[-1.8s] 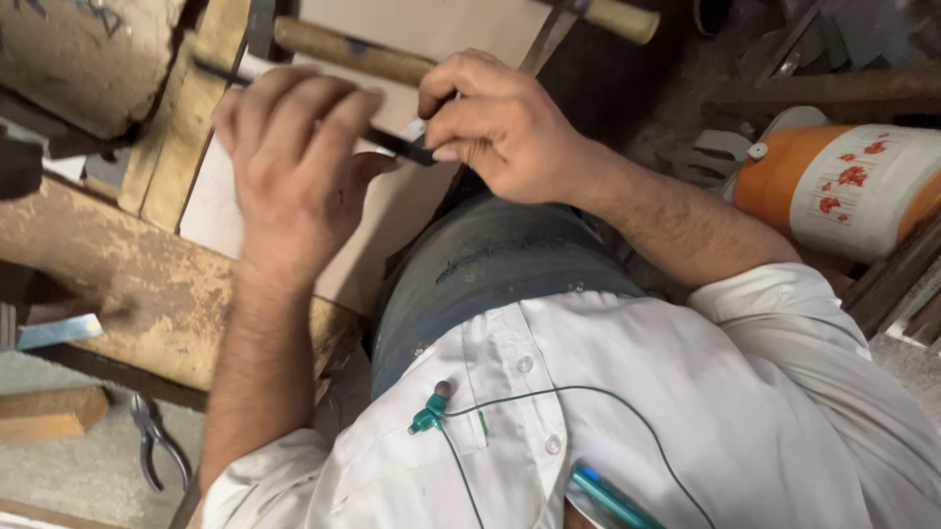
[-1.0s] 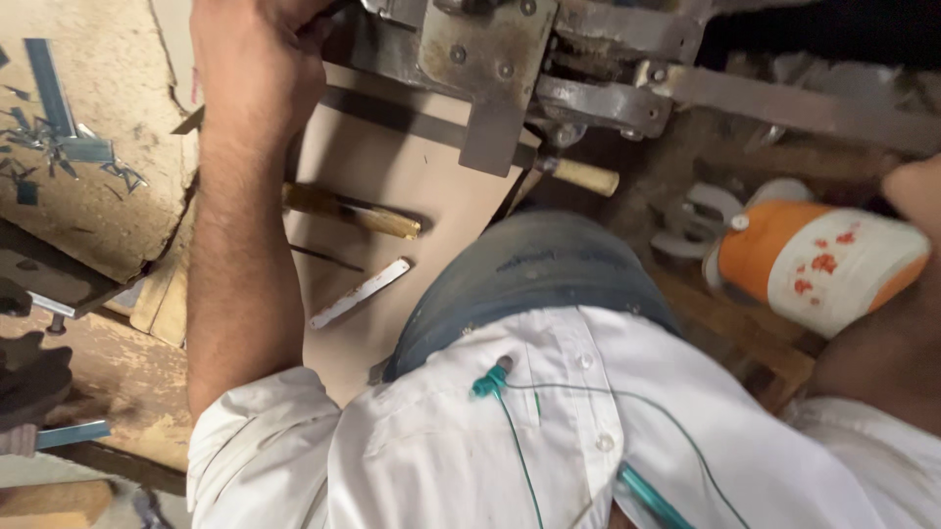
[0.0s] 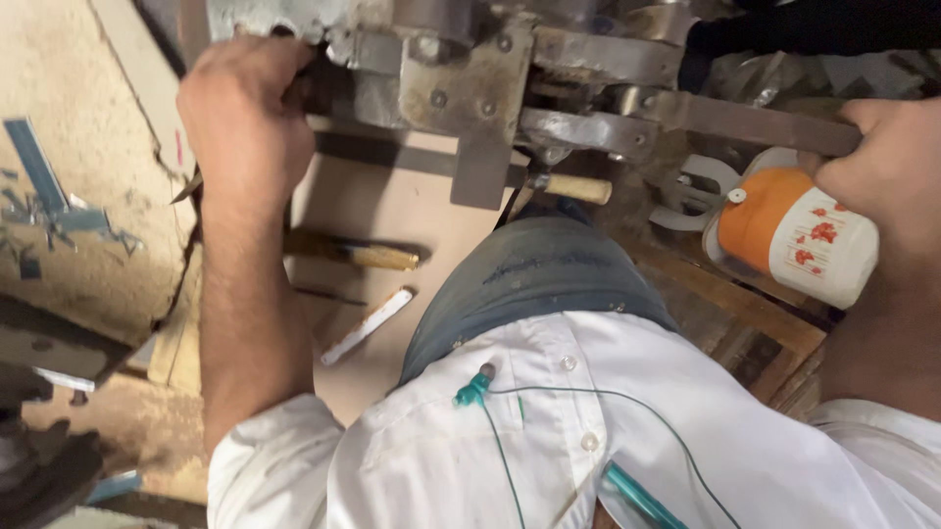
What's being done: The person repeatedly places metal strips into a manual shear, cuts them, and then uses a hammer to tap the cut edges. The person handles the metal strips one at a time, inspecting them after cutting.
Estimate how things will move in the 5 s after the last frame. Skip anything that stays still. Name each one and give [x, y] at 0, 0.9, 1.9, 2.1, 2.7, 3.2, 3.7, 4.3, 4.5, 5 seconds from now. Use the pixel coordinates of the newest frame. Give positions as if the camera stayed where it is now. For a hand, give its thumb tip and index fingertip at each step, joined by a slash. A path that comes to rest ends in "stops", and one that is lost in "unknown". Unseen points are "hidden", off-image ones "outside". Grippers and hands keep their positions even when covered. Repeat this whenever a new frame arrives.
dark bent metal strip: [187, 191] hidden hidden [195, 195] [323, 172] [307, 343] [351, 321] [356, 327] [364, 319] [379, 297]
steel shear lever: [765, 125] [767, 126] [753, 116] [748, 130] [727, 117] hidden hidden hidden hidden hidden
left hand: [286, 78]/[305, 57] [278, 86]/[298, 65] [287, 93]/[304, 70] [285, 103]/[305, 77] [310, 210]/[302, 187] [346, 380]/[354, 381] [372, 364]/[354, 340] [378, 353]/[357, 347] [382, 348]/[359, 341] [384, 334]/[372, 306]
right hand: [801, 156]/[814, 134] [797, 161]/[816, 141] [798, 165]/[823, 139] [794, 162]/[819, 147] [683, 159]/[726, 106] [439, 327]/[416, 311] [397, 293]/[383, 302] [393, 291]/[392, 275] [385, 321]/[375, 299] [388, 282]/[385, 286]

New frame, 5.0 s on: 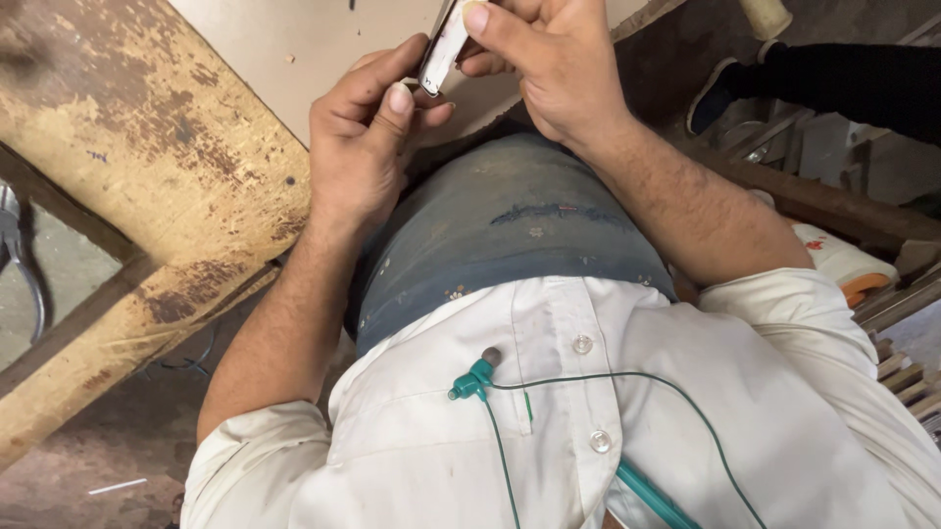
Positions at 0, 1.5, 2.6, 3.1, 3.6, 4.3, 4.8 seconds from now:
dark bent metal strip: [438, 26] outside hidden outside outside outside outside
white wooden template stick: [451, 37] [496, 14] [365, 80] stops
left hand: [415, 87]/[417, 37] [422, 49]/[415, 52] outside outside outside outside outside
right hand: [478, 6]/[463, 12] [522, 7]/outside outside outside outside outside outside

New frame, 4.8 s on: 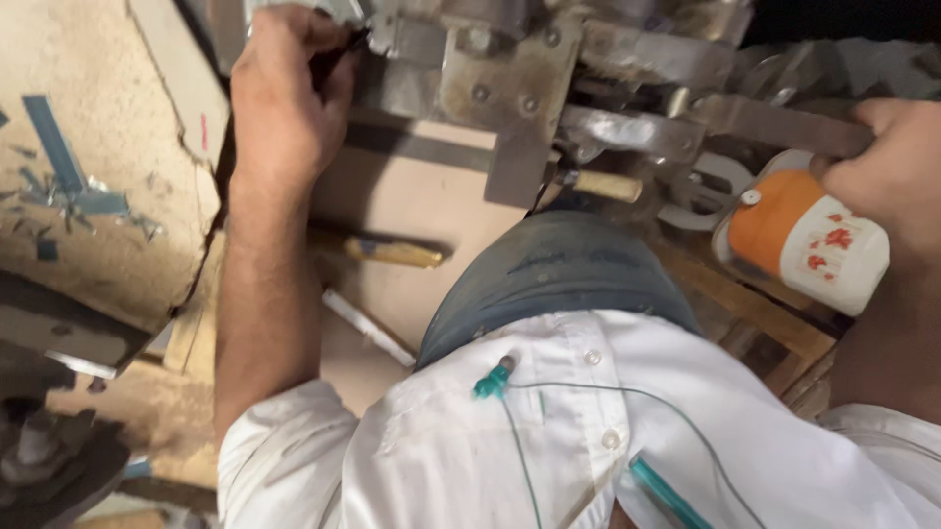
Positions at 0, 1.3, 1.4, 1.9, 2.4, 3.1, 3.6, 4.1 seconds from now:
dark bent metal strip: [356, 38] [347, 167] [342, 209] [332, 345] [375, 332] [404, 322] [407, 322] [371, 322]
white wooden template stick: [369, 328] [369, 328] [369, 328] [392, 283] [412, 291] [422, 304] [424, 306] [417, 285]
steel shear lever: [782, 125] [939, 241] [939, 241] hidden hidden hidden hidden hidden
left hand: [347, 56]/[320, 33] [348, 240]/[323, 223] [337, 286]/[309, 270] [349, 395]/[325, 379] [380, 363]/[378, 332] [397, 344]/[407, 324] [397, 348]/[411, 329] [388, 336]/[379, 332]
right hand: [815, 160]/[820, 133] [728, 173]/[780, 131] [656, 209]/[685, 188] [414, 345]/[418, 293] [402, 312]/[399, 318] [419, 325]/[414, 315] [417, 326]/[417, 322] [415, 286]/[419, 294]

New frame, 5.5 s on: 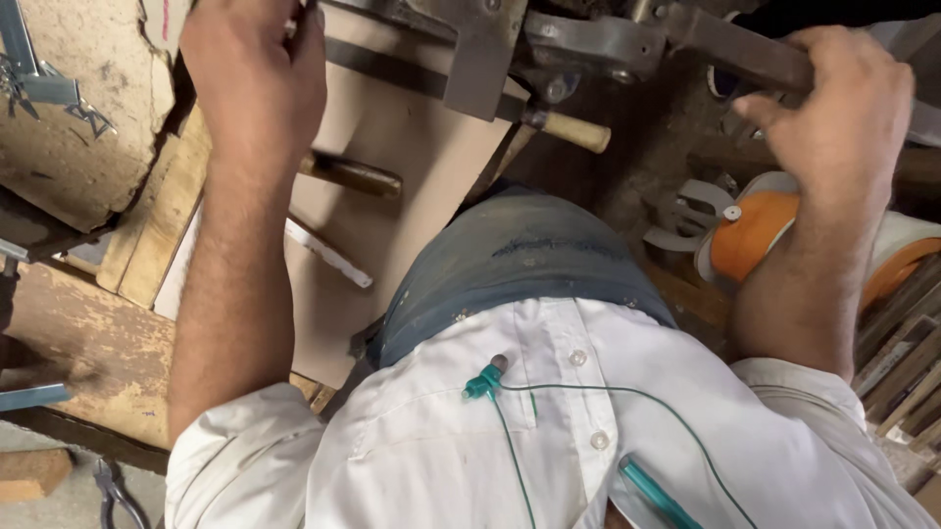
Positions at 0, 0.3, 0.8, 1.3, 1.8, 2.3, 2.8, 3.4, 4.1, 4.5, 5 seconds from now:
dark bent metal strip: [304, 9] outside outside outside outside [156, 6] [327, 149] [282, 299] [382, 244] [384, 248] [377, 233]
white wooden template stick: [324, 251] [324, 251] [324, 251] [324, 251] [324, 251] [324, 251] [324, 251] [337, 231] [378, 236] [380, 238] [372, 222]
steel shear lever: [757, 56] [780, 70] [805, 89] [796, 77] [800, 88] [770, 91] hidden hidden hidden hidden hidden
left hand: [310, 15]/outside outside outside outside outside outside [304, 178]/[313, 163] [374, 283]/[381, 276] [334, 257]/[325, 242] [333, 261]/[329, 251] [324, 247]/[319, 243]
right hand: [747, 103]/[800, 60] [812, 107]/[848, 91] [835, 120]/[864, 105] [807, 96]/[834, 99] [801, 110]/[820, 107] [787, 116]/[815, 100] [589, 139]/[604, 107] [378, 239]/[370, 217] [437, 230]/[420, 214] [434, 230]/[423, 214] [435, 202]/[422, 163]

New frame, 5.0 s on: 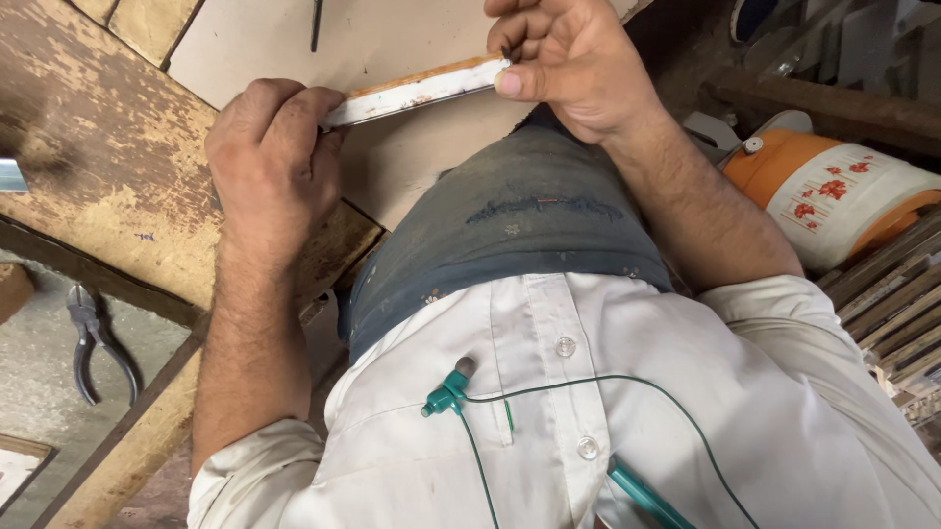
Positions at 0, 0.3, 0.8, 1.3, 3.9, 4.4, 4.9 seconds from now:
dark bent metal strip: [412, 107] [414, 112] [417, 114] [434, 118] hidden outside outside
white wooden template stick: [416, 91] [419, 92] [425, 94] [443, 102] hidden hidden hidden
left hand: [333, 111]/[329, 104] [340, 129]/[335, 111] [330, 127]/[336, 112] [345, 131]/[348, 111] unknown
right hand: [502, 80]/[494, 14] [508, 67]/[502, 4] [503, 95]/[503, 46] [498, 106]/[506, 65] outside unknown

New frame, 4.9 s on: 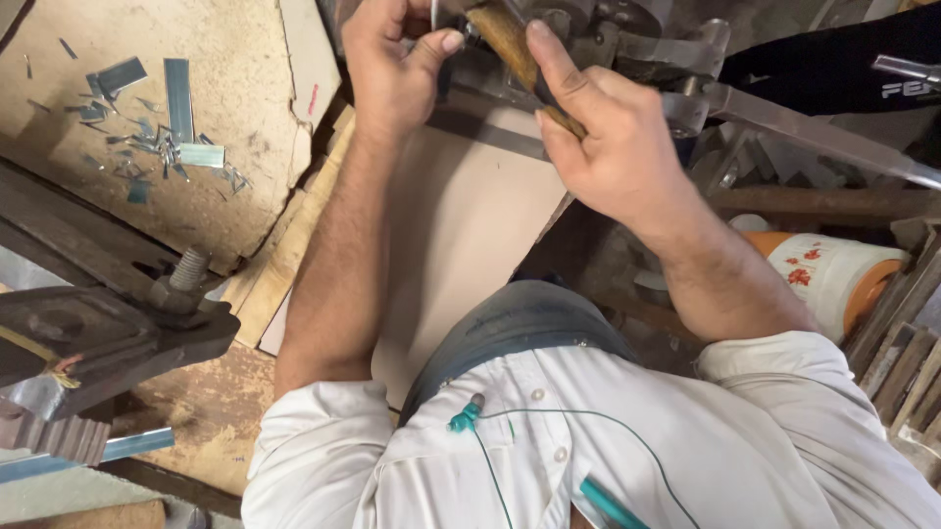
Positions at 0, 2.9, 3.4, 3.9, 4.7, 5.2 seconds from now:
dark bent metal strip: [435, 15] [439, 318] [437, 316] [442, 315] [443, 309] hidden
white wooden template stick: hidden [438, 308] [436, 306] [441, 305] [448, 297] [453, 290]
wooden-handled hammer: [512, 50] hidden [528, 237] stops
left hand: [459, 27]/[440, 11] [414, 348]/[399, 320] [397, 346]/[391, 333] [399, 337]/[393, 328] [400, 329]/[399, 316] [403, 338]/[400, 328]

